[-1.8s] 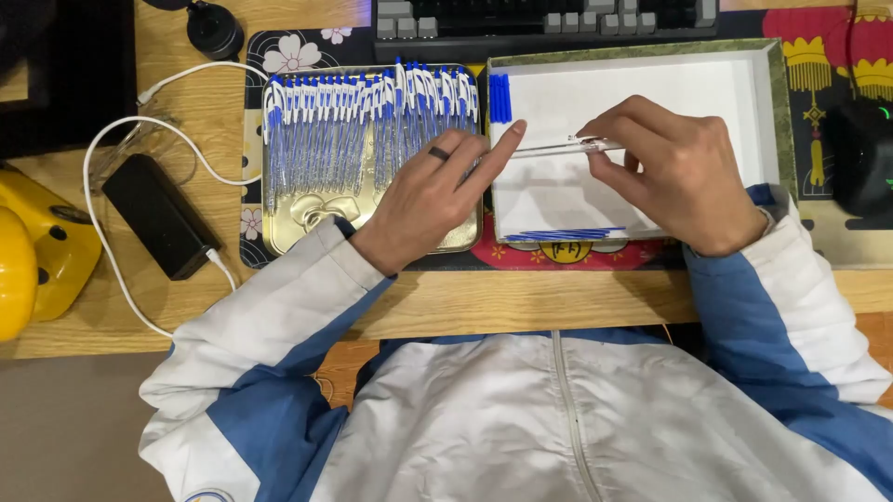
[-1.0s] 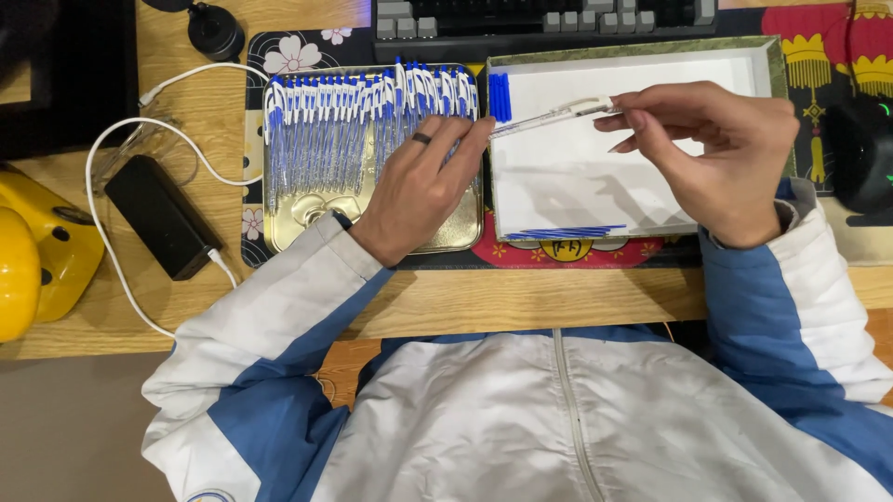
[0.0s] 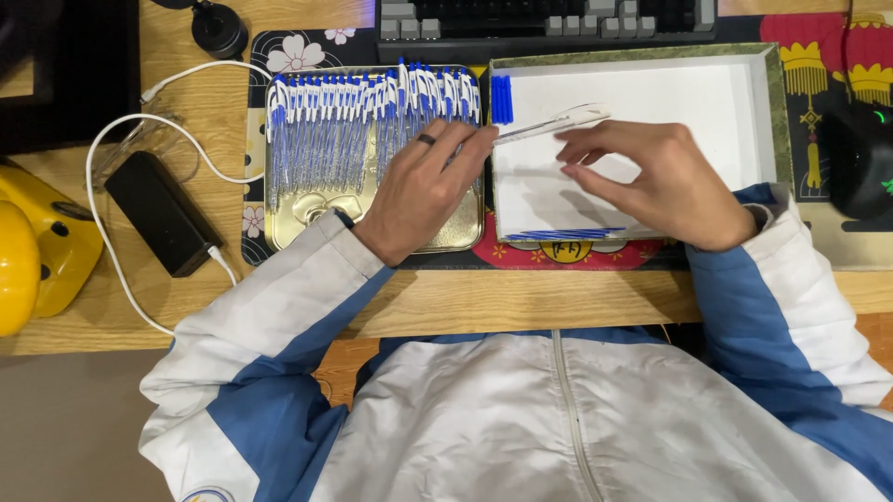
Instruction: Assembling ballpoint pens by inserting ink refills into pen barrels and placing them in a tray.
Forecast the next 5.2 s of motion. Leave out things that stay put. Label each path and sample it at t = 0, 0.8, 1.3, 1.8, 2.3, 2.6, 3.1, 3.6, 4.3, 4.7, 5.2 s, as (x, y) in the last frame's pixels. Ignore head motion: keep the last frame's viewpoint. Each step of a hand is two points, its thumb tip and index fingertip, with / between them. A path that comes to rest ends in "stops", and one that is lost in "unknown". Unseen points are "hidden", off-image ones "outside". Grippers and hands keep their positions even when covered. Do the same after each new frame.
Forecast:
thin blue ink refill: hidden (562, 218) (573, 218) (574, 210) (612, 157) (647, 129) (715, 79) (706, 78) (715, 133) (725, 104) (693, 111)
right hand: (565, 177)/(562, 150) (555, 227)/(554, 219) (552, 228)/(548, 217) (552, 213)/(543, 215) (599, 157)/(597, 107) (639, 120)/(633, 102) (743, 63)/(761, 55) (733, 67)/(753, 62) (697, 97)/(683, 92) (666, 105)/(632, 110) (639, 103)/(618, 111)

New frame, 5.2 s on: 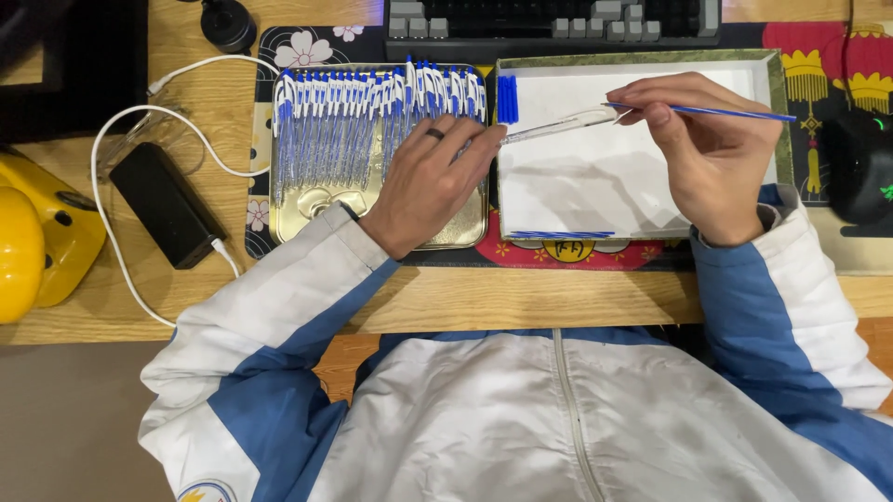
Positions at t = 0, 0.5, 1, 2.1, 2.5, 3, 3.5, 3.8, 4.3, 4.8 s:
thin blue ink refill: (700, 110) (717, 102) (669, 112) (539, 139) stops
blue pen plunger: (515, 99) (515, 99) (515, 99) (515, 99) (515, 99) (514, 92) (518, 93) (525, 91) (555, 133) (567, 138)
right hand: (647, 101)/(625, 110) (663, 100)/(631, 101) (613, 129)/(606, 105) (528, 186)/(512, 122) (526, 182)/(507, 120) (534, 178)/(508, 127) (533, 180)/(514, 121) (530, 180)/(512, 118) (556, 142)/(553, 134) (570, 144)/(586, 142)

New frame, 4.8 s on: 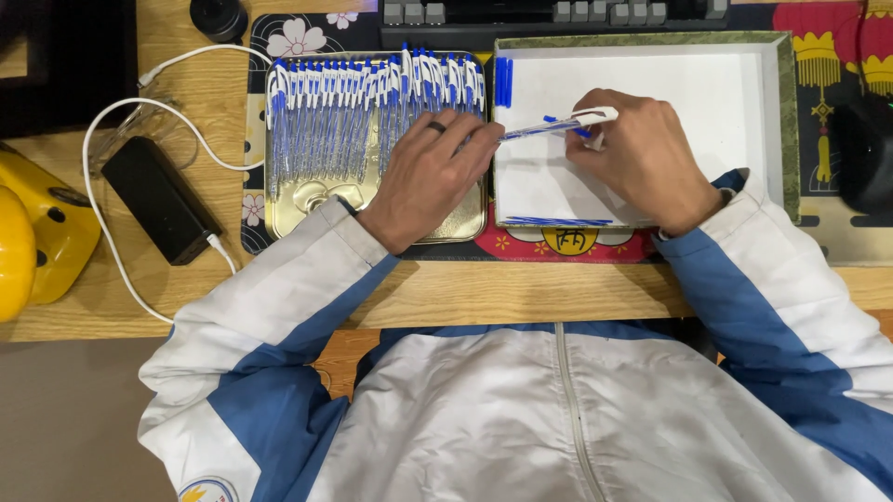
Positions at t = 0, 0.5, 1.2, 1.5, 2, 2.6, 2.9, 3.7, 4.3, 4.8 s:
clear pen barrel with white clip: (544, 128) (533, 97) (537, 100) (537, 102) (535, 101) (532, 105) stops
thin blue ink refill: (539, 130) (528, 100) (532, 103) (531, 105) (530, 104) (526, 107) (529, 107) stops
blue pen plunger: (569, 127) (655, 58) (652, 61) (647, 62) (652, 62) (641, 67) (644, 68) (641, 72) (634, 76) (628, 78)
left hand: (494, 146)/(497, 130) (487, 132)/(487, 114) (486, 130)/(488, 112) (487, 131)/(490, 113) (485, 127)/(487, 111) (483, 131)/(485, 114) stops
right hand: (573, 133)/(589, 131) (656, 45)/(653, 46) (654, 52)/(653, 47) (647, 55)/(649, 51) (652, 48)/(653, 49) (636, 64)/(638, 60) (643, 66)/(639, 59) (641, 74)/(636, 61) (631, 73)/(628, 66) (624, 78)/(618, 70)

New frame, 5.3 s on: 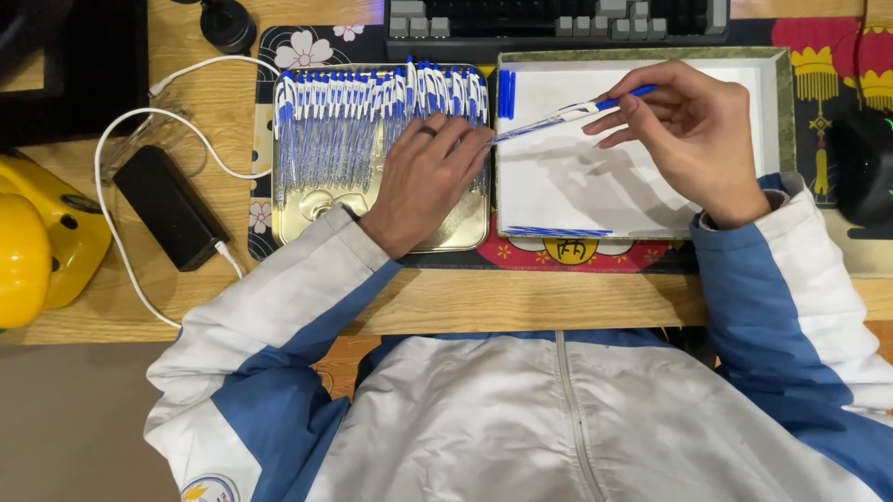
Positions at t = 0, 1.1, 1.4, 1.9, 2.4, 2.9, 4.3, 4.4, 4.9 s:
blue pen plunger: (621, 98) (623, 105) (629, 101) (628, 110) (622, 115) (632, 114) (623, 120) (621, 122) (616, 128)
left hand: (485, 149)/(487, 130) (484, 141)/(486, 124) (488, 140)/(489, 128) (488, 139)/(489, 126) (488, 138)/(481, 132) (503, 150)/(491, 137) (496, 134)/(495, 124) (495, 136)/(495, 125) (497, 127)/(495, 127)
right hand: (618, 97)/(612, 92) (620, 108)/(608, 105) (622, 106)/(613, 104) (621, 113)/(611, 115) (618, 118)/(596, 113) (625, 117)/(601, 109) (620, 115)/(612, 129) (617, 118)/(609, 134) (612, 126)/(608, 136)

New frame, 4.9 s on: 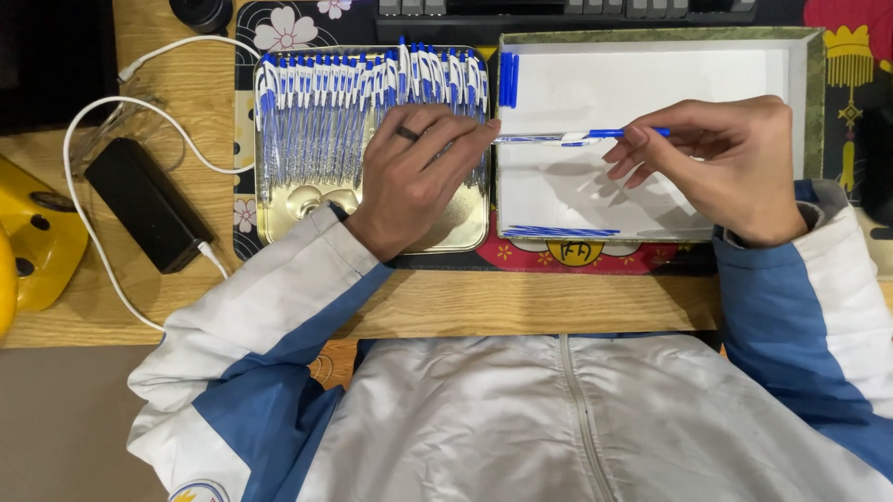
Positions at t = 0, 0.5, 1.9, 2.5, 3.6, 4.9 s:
clear pen barrel with white clip: (530, 138) (537, 135) (551, 166) (570, 177) (380, 117) (392, 109)
thin blue ink refill: (526, 138) (532, 135) (546, 165) (565, 177) hidden hidden
blue pen plunger: (628, 134) (638, 128) (596, 168) (613, 171) (377, 70) (388, 66)
left hand: (496, 130)/(493, 131) (494, 134)/(492, 126) (506, 160)/(506, 151) (527, 185)/(526, 170) (400, 127)/(391, 80) (422, 127)/(436, 98)
right hand: (624, 132)/(619, 142) (630, 124)/(625, 137) (581, 189)/(585, 156) (584, 182)/(587, 171) (657, 181)/(651, 158) (728, 212)/(715, 187)

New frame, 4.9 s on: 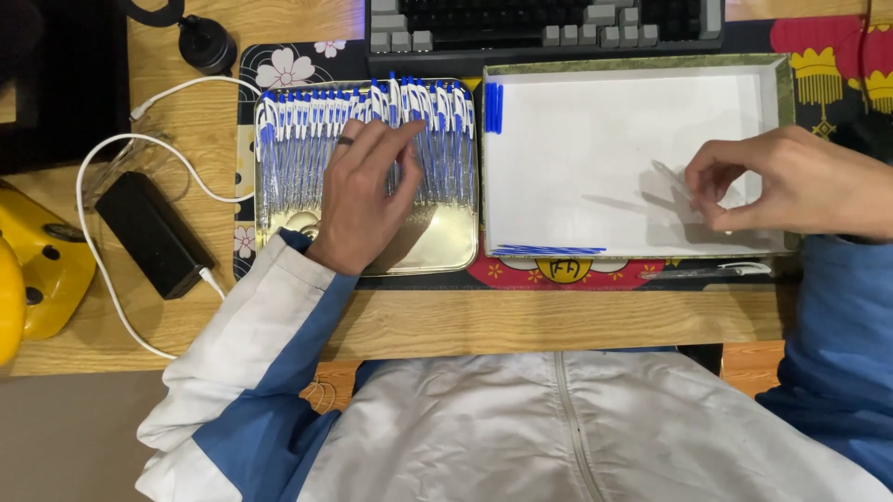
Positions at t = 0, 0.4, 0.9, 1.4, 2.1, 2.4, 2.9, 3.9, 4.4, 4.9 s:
clear pen barrel with white clip: (381, 132) (381, 132) (381, 132) (381, 132) (379, 138) (375, 129) (461, 171) (488, 186) (492, 187) (508, 205)
blue pen plunger: (377, 96) (377, 96) (377, 96) (377, 96) (376, 97) (378, 83) (484, 133) (510, 150) (515, 151) hidden
clear pen barrel with white clip: (687, 195) (603, 195) (616, 185) (713, 231) hidden hidden hidden hidden hidden hidden
left hand: (411, 149)/(423, 122) (433, 166)/(451, 142) (475, 191)/(486, 172) (445, 171)/(456, 146) (379, 140)/(374, 109) (378, 137)/(376, 99) (466, 184)/(475, 140) (492, 202)/(498, 157) (493, 206)/(507, 160) (482, 209)/(529, 183)
right hand: (712, 223)/(698, 199) (620, 205)/(608, 190) (630, 198)/(626, 174) (725, 232)/(712, 226) (623, 200)/(626, 185) (601, 189)/(605, 185) (544, 222)/(550, 220) (498, 252)/(509, 256) (497, 254)/(505, 258) (559, 164)/(580, 231)

